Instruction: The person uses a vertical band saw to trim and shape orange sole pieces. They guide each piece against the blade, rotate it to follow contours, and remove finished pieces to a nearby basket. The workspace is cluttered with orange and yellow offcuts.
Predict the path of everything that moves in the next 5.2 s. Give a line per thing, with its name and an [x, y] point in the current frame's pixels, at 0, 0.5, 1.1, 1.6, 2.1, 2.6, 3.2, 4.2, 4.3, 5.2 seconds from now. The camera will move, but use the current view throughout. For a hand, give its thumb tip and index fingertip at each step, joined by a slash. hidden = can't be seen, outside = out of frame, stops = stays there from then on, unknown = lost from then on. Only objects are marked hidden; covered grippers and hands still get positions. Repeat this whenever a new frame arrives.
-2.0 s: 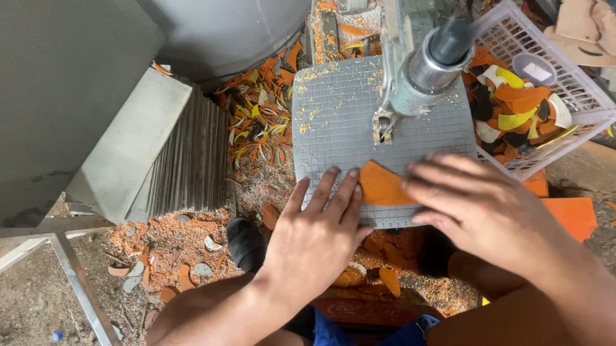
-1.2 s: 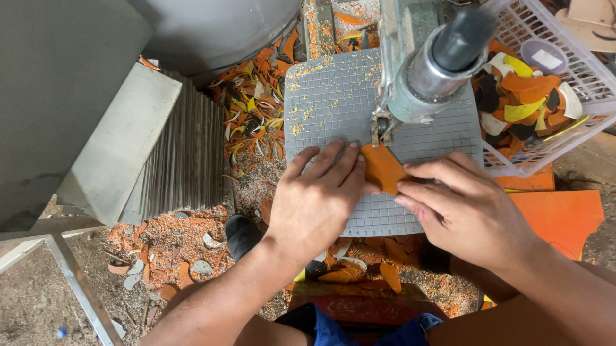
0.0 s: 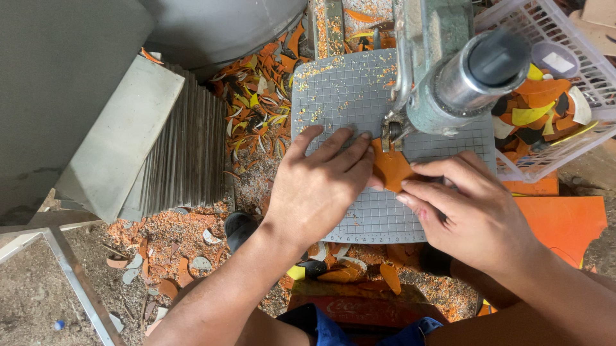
orange angular sole piece: [390, 166] [384, 162] [376, 153] [382, 155] [379, 151] [378, 141] [379, 134] [380, 118] [379, 117] [383, 108]
left hand: [375, 183]/[364, 155] [366, 171]/[361, 143] [359, 160]/[360, 130] [388, 200]/[357, 160] [403, 191]/[361, 162] [392, 187]/[360, 146] [388, 181]/[361, 140] [381, 169]/[362, 131] [383, 167]/[364, 131] [375, 156]/[369, 135]
right hand: [410, 202]/[406, 187] [395, 198]/[394, 185] [383, 186]/[386, 173] [419, 183]/[432, 141] [412, 184]/[426, 127] [408, 179]/[424, 139] [401, 174]/[421, 138] [394, 165]/[422, 145] [395, 166]/[422, 146] [424, 132]/[424, 121]

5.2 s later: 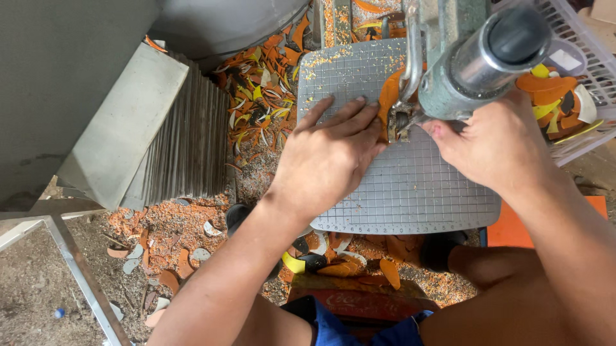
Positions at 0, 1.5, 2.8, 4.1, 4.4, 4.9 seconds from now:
orange leaf-shaped sole piece: [391, 273] [391, 273] [399, 265] [405, 167] [404, 162] [403, 161]
left hand: [379, 148]/[374, 128] [329, 166]/[324, 129] [288, 141]/[284, 95] [396, 236]/[376, 169] [401, 237]/[378, 166] [405, 240]/[379, 166]
right hand: [428, 125]/[429, 114] [548, 26]/[560, 11] [413, 251]/[406, 228] [430, 209]/[422, 182] [429, 206]/[426, 176] [432, 204]/[427, 176]

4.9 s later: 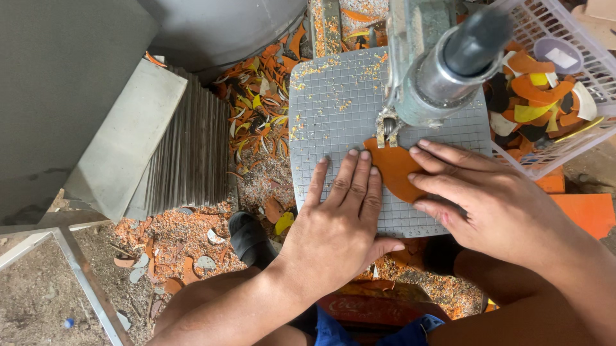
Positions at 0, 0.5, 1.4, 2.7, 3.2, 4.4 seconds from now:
orange leaf-shaped sole piece: [396, 169] [391, 169] [381, 164] [376, 157] [374, 151] [369, 141]
left hand: [400, 250]/[373, 174] [400, 242]/[369, 173] [375, 219]/[358, 157] [382, 198]/[351, 153] [382, 186]/[354, 154] [370, 173]/[352, 135]
right hand: [428, 212]/[422, 183] [420, 207]/[415, 181] [395, 200]/[399, 175] [415, 172]/[406, 156] [415, 174]/[405, 159] [408, 172]/[412, 155]

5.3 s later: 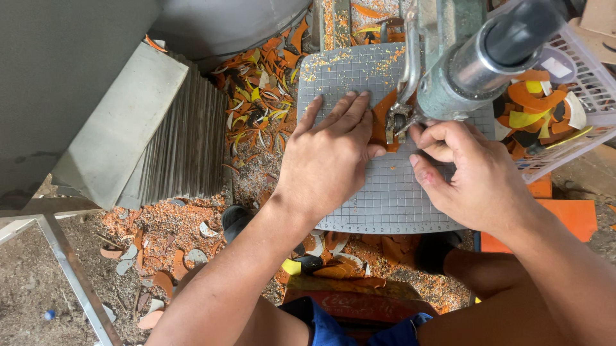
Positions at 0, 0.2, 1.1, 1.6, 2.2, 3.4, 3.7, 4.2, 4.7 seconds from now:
orange leaf-shaped sole piece: [383, 121] [384, 119] [384, 106] [368, 85] [345, 128] hidden hidden hidden hidden
left hand: [378, 152]/[368, 112] [377, 148]/[367, 109] [373, 140]/[379, 103] [351, 124]/[353, 106] [327, 165]/[329, 146] [349, 213]/[354, 179] [348, 209]/[353, 178] [354, 211]/[358, 179] [429, 250]/[430, 174]
right hand: [414, 162]/[431, 139] [414, 162]/[431, 137] [414, 158]/[430, 136] [424, 133]/[423, 114] [469, 70]/[473, 34] [415, 243]/[418, 230] [386, 250]/[398, 241] [372, 243]/[383, 234] [395, 254]/[389, 232]

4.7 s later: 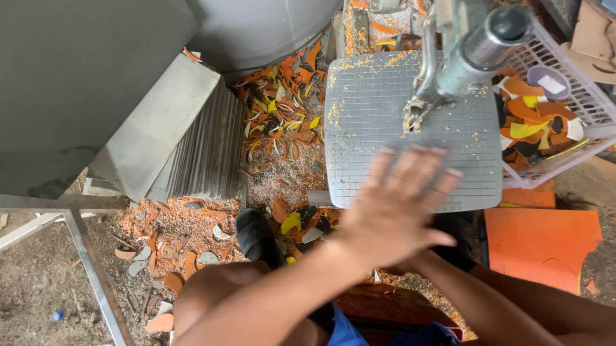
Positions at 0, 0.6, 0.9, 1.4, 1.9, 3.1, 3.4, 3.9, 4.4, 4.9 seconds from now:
orange wide curved sole piece: hidden [423, 188] [416, 179] [424, 170] [427, 165] [421, 159] [418, 156] [419, 156] [414, 156] [415, 150]
left hand: [448, 242]/[448, 169] [349, 175]/[345, 144] [390, 209]/[379, 178] [422, 231]/[395, 166] [429, 232]/[397, 160] [427, 219]/[394, 142] [422, 214]/[394, 137] [411, 205]/[389, 145] [424, 190]/[392, 164] [417, 183]/[392, 159]
right hand: [404, 259]/[397, 238] [440, 210]/[438, 166] [447, 217]/[440, 180] [455, 214]/[437, 185] [462, 202]/[442, 177] [434, 197]/[430, 169] [429, 195]/[425, 167] [435, 186]/[446, 155] [454, 176]/[442, 162] [444, 170]/[440, 158]

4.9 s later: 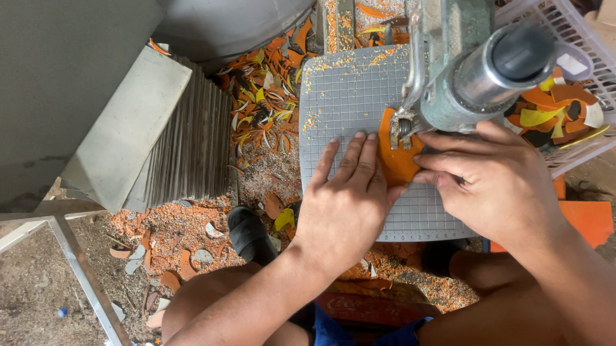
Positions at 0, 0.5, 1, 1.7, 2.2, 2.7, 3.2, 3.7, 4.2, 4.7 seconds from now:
orange wide curved sole piece: [398, 154] [393, 148] [392, 142] [390, 134] [391, 125] [393, 117] [393, 112] [392, 96] [340, 122] [385, 194]
left hand: [399, 192]/[373, 165] [387, 185]/[369, 154] [388, 178]/[371, 147] [386, 167]/[376, 143] [386, 159]/[377, 139] [382, 148]/[381, 127] [380, 144]/[379, 120] [378, 125]/[376, 102] [322, 155]/[323, 132] [359, 215]/[365, 181]
right hand: [430, 174]/[426, 162] [424, 171]/[420, 159] [433, 150]/[423, 139] [437, 141]/[425, 134] [432, 137]/[438, 132] [436, 134]/[444, 135] [438, 134]/[442, 130] [437, 124]/[440, 111] [464, 99]/[478, 80] [409, 206]/[420, 188]

